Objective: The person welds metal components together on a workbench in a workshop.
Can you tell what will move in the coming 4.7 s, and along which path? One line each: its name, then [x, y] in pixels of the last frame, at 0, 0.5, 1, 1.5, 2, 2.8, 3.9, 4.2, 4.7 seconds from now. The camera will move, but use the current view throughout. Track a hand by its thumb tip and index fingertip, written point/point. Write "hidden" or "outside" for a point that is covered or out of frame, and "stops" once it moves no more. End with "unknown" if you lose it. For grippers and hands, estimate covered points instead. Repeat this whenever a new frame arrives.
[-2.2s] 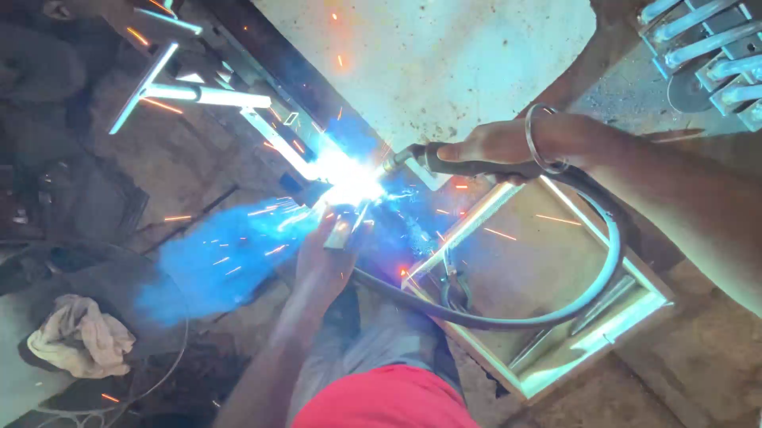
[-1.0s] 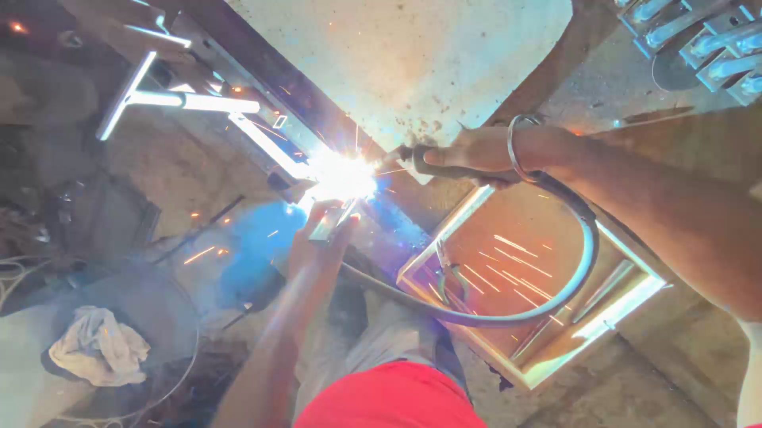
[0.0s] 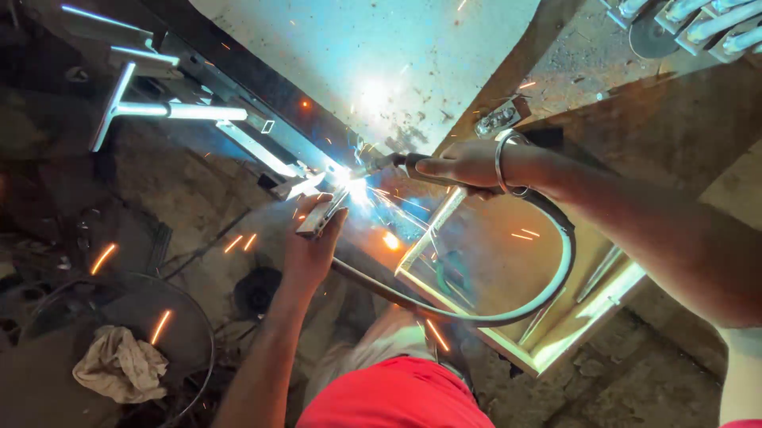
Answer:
MIG welding torch: [421, 168] [425, 179] [421, 185] [424, 193] [424, 200] [408, 243] [390, 262] [385, 263] [383, 261]
left hand: [343, 214]/[333, 202] [340, 214]/[332, 202] [337, 215]/[330, 201] [334, 211]/[329, 200] [334, 218]/[333, 201] [280, 290]/[271, 256] [256, 315]/[252, 282] [252, 316]/[246, 284] [245, 317]/[240, 286]
right hand: [417, 167]/[465, 189] [422, 179]/[458, 202] [421, 188]/[460, 212] [422, 202]/[455, 222] [422, 211]/[452, 232] [407, 250]/[416, 271] [387, 267]/[394, 285] [382, 270]/[387, 289] [379, 270]/[382, 284]

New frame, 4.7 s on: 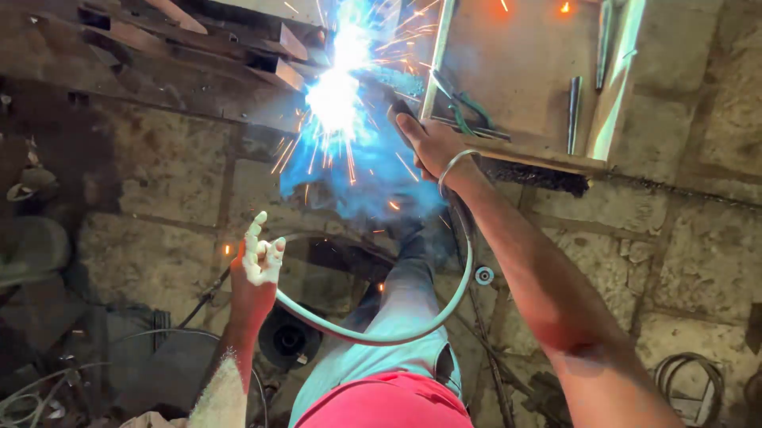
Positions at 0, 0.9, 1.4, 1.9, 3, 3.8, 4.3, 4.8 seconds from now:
MIG welding torch: [400, 112] [398, 120] [394, 122] [393, 121] [397, 119] [744, 123] [350, 177] [306, 168]
left hand: [282, 244]/[264, 215] [272, 246]/[254, 218] [269, 250]/[251, 220] [267, 251]/[249, 222] [233, 252]/[214, 226] [296, 209]/[269, 180] [292, 165]/[293, 156] [289, 143]/[304, 146]
right hand: [400, 116]/[409, 148] [398, 122]/[409, 158] [397, 125]/[405, 156] [396, 124]/[404, 156] [410, 125]/[405, 152] outside/[696, 172] [353, 211]/[378, 192] [297, 196]/[328, 183]

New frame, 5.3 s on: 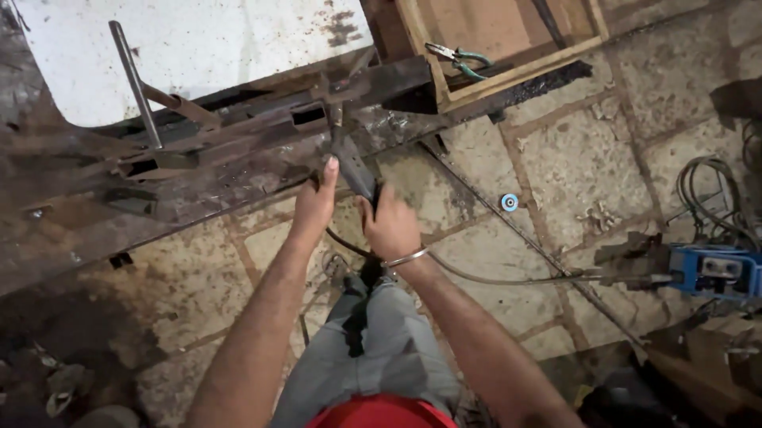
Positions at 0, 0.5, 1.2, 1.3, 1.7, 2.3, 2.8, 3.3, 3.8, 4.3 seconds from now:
MIG welding torch: [354, 168] [359, 187] [348, 173] [349, 177] [348, 169] [354, 168] stops
left hand: [333, 163]/[337, 175] [343, 173]/[354, 187] [355, 181]/[358, 206] [355, 184]/[356, 210] [354, 175]/[355, 193] [356, 170]/[358, 193] [360, 171]/[360, 191] stops

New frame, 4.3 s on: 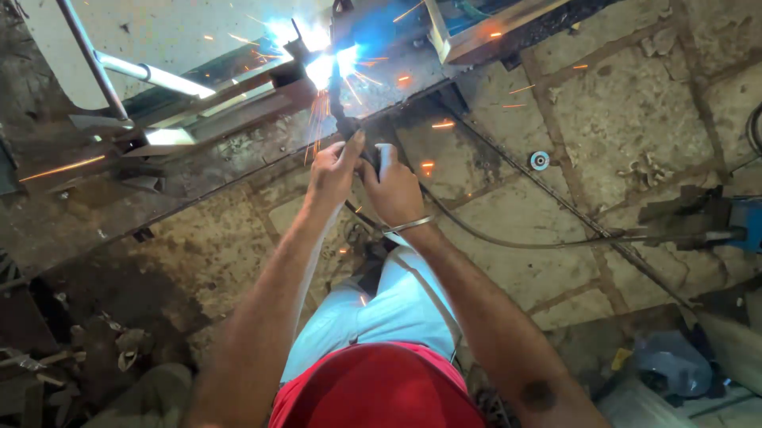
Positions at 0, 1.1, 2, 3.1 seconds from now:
MIG welding torch: [351, 131] [354, 131] [359, 131] [495, 185]
left hand: [358, 137]/[361, 160] [362, 137]/[366, 155] [367, 136]/[371, 154] [384, 211]/[388, 199]
right hand: [360, 161]/[380, 149] [365, 161]/[381, 150] [368, 160]/[385, 149] [512, 217]/[451, 192]

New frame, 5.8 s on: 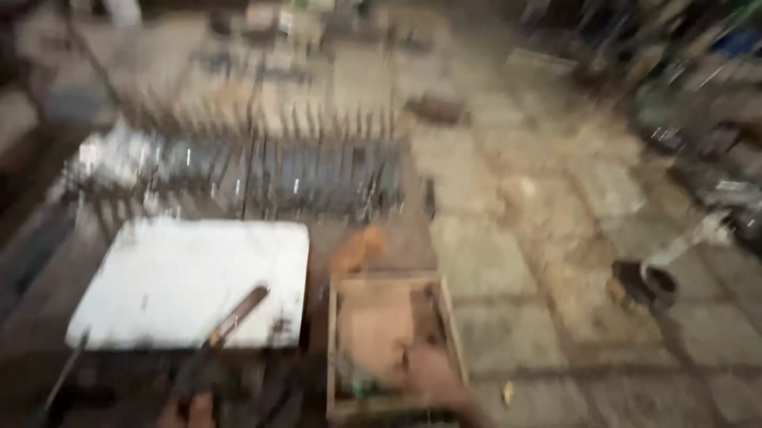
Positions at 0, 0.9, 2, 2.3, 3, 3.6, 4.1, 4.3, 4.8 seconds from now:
MIG welding torch: hidden [245, 364] [365, 339] [371, 336] [395, 338] [422, 330] [392, 331] [389, 337] [403, 317]
green-handled pliers: [371, 380] [361, 361] [540, 371] [543, 365] [564, 366] [536, 373] [556, 371] [548, 367] [592, 405]
right hand: [399, 374]/[396, 351] [359, 376]/[373, 352] [568, 391]/[569, 372] [571, 394]/[570, 373] [601, 397]/[603, 379] [547, 398]/[540, 394] [541, 393]/[539, 374] [549, 394]/[546, 363] [573, 410]/[580, 385]

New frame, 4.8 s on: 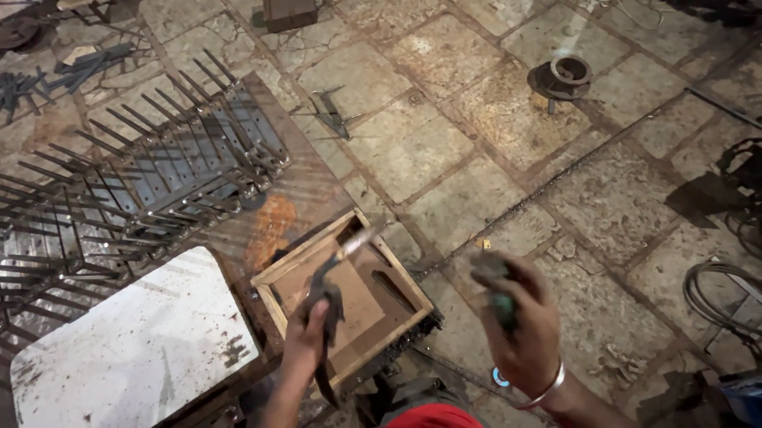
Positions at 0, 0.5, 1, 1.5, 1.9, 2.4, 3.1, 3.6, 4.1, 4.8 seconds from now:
MIG welding torch: [324, 283] [369, 283] [291, 315] [277, 358] [275, 354] [277, 351] [280, 353] [307, 332] [305, 332] [288, 347]
green-handled pliers: [497, 291] [519, 242] [441, 278] [373, 314] [447, 282] [384, 294] [389, 295] [412, 267] [462, 228] [413, 284]
left hand: [324, 301]/[329, 301] [379, 303]/[359, 300] [282, 331]/[294, 323] [257, 360]/[283, 356] [258, 363]/[282, 359] [258, 371]/[286, 368] [269, 377]/[290, 364] [308, 356]/[307, 351] [293, 349]/[299, 339] [269, 351]/[301, 357]
right hand: [483, 304]/[479, 279] [486, 269]/[483, 262] [441, 300]/[434, 291] [403, 318]/[392, 303] [423, 311]/[415, 293] [425, 317]/[411, 299] [432, 319]/[417, 300] [439, 280]/[441, 273] [454, 254]/[449, 244] [442, 292]/[435, 281]

